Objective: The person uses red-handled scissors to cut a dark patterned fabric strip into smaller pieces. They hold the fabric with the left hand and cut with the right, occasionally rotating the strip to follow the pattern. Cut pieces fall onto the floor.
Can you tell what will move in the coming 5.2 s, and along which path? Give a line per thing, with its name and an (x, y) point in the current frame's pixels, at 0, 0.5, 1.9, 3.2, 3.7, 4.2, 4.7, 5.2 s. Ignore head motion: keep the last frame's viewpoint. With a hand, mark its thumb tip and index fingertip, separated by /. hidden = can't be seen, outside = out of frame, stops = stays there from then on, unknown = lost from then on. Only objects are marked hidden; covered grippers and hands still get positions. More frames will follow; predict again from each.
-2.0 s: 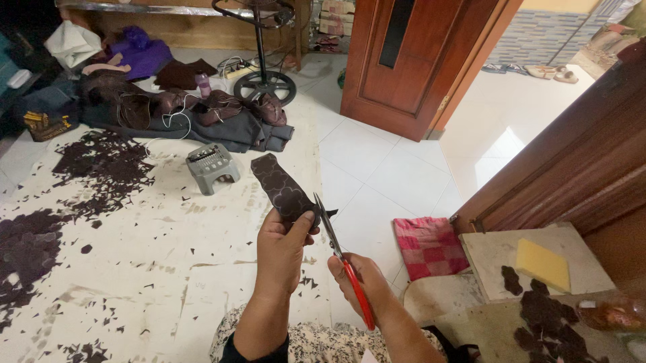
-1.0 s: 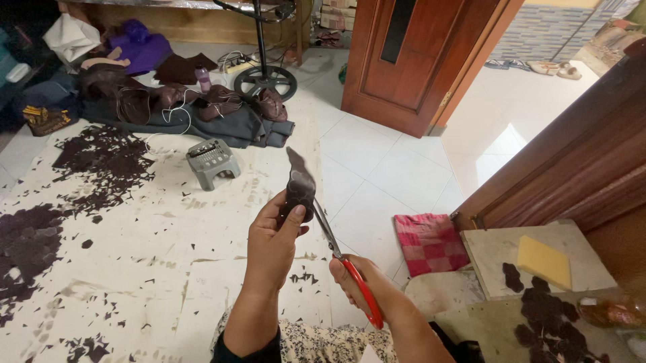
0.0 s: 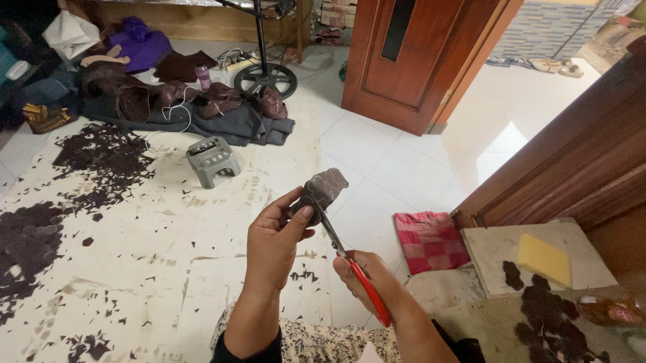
dark patterned fabric strip: (321, 193) (321, 194) (324, 190) (322, 182) (325, 179) (329, 181) (333, 192) (341, 194)
left hand: (307, 210)/(304, 190) (305, 213)/(305, 195) (318, 222)/(306, 224) (329, 219)/(317, 214) (320, 216)/(314, 208) (316, 213)/(311, 207) (308, 212)/(306, 205) (312, 216)/(315, 214)
right hand: (336, 257)/(344, 281) (335, 262)/(349, 282) (339, 259)/(342, 275) (336, 252)/(333, 263) (335, 253)/(331, 267) (337, 253)/(337, 272) (330, 259)/(339, 279) (334, 260)/(334, 275)

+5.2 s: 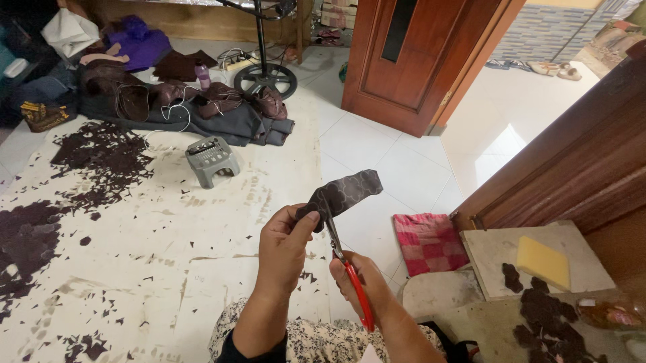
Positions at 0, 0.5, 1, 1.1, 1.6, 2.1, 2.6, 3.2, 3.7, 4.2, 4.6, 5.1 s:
dark patterned fabric strip: (341, 195) (338, 201) (343, 198) (346, 209) (345, 216) (344, 224) (349, 227) (354, 206) (346, 205) (336, 212) stops
left hand: (313, 217)/(315, 215) (306, 217)/(308, 215) (314, 213)/(320, 212) (314, 215)/(320, 210) (308, 214)/(316, 214) (309, 214)/(320, 214) (308, 214)/(320, 215) (315, 216)/(324, 211) (305, 218)/(310, 229) (309, 214)/(318, 220) stops

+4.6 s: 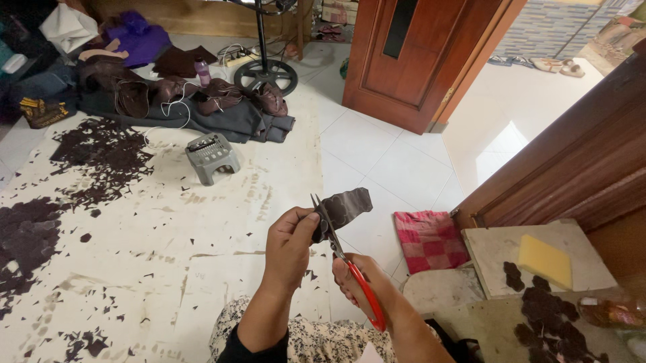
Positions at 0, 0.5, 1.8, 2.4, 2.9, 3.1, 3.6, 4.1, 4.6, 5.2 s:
dark patterned fabric strip: (340, 210) (335, 210) (343, 221) (354, 205) (361, 211) (357, 206) (337, 208) (342, 209) (336, 212) (336, 219)
left hand: (314, 216)/(323, 218) (310, 216)/(320, 219) (316, 224)/(316, 227) (317, 217)/(329, 217) (319, 218)/(320, 232) (321, 219)/(325, 230) (305, 218)/(308, 231) (315, 218)/(323, 211) (305, 211)/(318, 208) (308, 212)/(325, 211)
right hand: (336, 258)/(342, 283) (335, 260)/(344, 285) (356, 251)/(335, 295) (343, 253)/(342, 280) (342, 255)/(338, 279) (341, 254)/(335, 275) (335, 262)/(341, 284) (336, 257)/(336, 286) (334, 259)/(328, 292) (336, 260)/(328, 288)

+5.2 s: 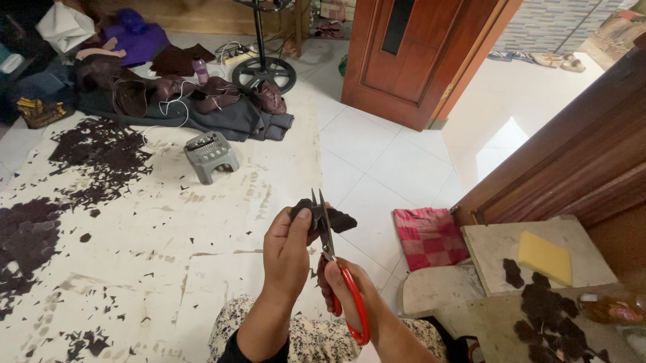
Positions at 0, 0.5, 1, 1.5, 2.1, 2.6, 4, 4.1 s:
red-handled scissors: (332, 259) (333, 259) (334, 263) (351, 261) (408, 248) (557, 309) (392, 189) (392, 190)
dark patterned fabric strip: (332, 219) (337, 224) (328, 224) (316, 226) (376, 281) (336, 236) (309, 191) (307, 192)
dark flower-shaped fabric cutout: hidden hidden hidden (294, 215) (378, 252) hidden hidden hidden
left hand: (303, 212)/(320, 211) (301, 215)/(319, 214) (297, 218)/(315, 217) (295, 218)/(307, 218) (374, 257)/(375, 262) (319, 218)/(322, 212) (346, 218)/(354, 221) (349, 222)/(352, 233)
right hand: (332, 261)/(325, 289) (334, 259)/(328, 290) (330, 264)/(335, 291) (359, 276)/(349, 296) (387, 260)/(400, 261) (532, 310)/(545, 323) (357, 202)/(369, 196) (357, 203)/(370, 197)

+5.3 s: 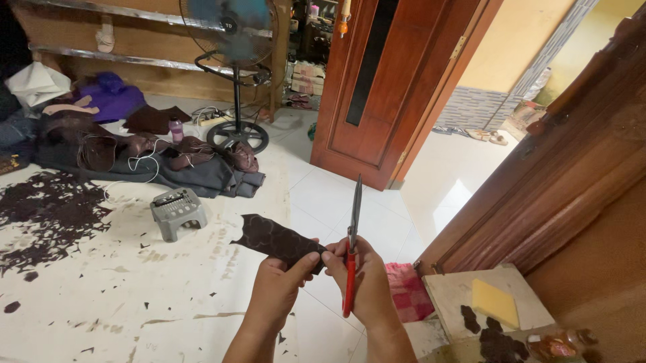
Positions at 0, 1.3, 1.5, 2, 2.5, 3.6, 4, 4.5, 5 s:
red-handled scissors: (351, 248) (338, 250) (339, 251) (332, 247) (340, 249) (344, 261) (340, 262) (349, 248) (322, 272)
dark patterned fabric strip: (279, 241) (272, 243) (273, 242) (269, 239) (263, 251) (307, 263) (300, 275) (307, 272) (288, 269)
left hand: (315, 254)/(320, 246) (307, 253)/(312, 250) (307, 252)/(312, 247) (296, 249)/(306, 249) (289, 250)/(301, 258) (287, 252)/(287, 219) (277, 248)/(280, 216) (310, 257)/(315, 259) (290, 248)/(293, 246)
right hand: (326, 254)/(335, 254) (314, 260)/(325, 258) (315, 260)/(325, 258) (310, 256)/(319, 254) (316, 256)/(324, 257) (325, 266)/(333, 262) (321, 267)/(329, 263) (324, 257)/(333, 255) (301, 285)/(307, 283)

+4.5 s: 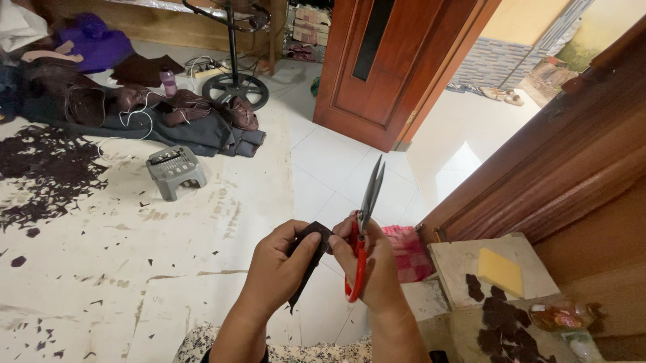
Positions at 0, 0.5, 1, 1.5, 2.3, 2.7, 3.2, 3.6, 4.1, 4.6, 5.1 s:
red-handled scissors: (361, 229) (328, 254) (314, 264) (314, 264) (321, 263) (328, 264) (332, 264) (328, 260) (327, 258) (337, 256) (347, 252)
dark patterned fabric strip: (310, 255) (288, 252) (281, 251) (281, 253) (287, 252) (290, 251) (300, 257) (299, 261) (306, 265) (314, 259) (321, 250)
left hand: (314, 238)/(319, 239) (289, 227)/(293, 225) (281, 223)/(284, 215) (282, 224)/(283, 217) (290, 223)/(288, 214) (295, 223)/(290, 207) (306, 228)/(304, 224) (304, 225)/(304, 228) (303, 225)/(302, 232) (300, 240)/(313, 221) (338, 243)/(343, 228)
right hand: (331, 238)/(342, 237) (303, 270)/(310, 265) (291, 277)/(303, 280) (298, 269)/(303, 275) (308, 263)/(315, 282) (314, 266)/(321, 282) (322, 266)/(321, 277) (318, 260)/(316, 275) (321, 257)/(306, 266) (328, 257)/(315, 259) (337, 250)/(325, 256)

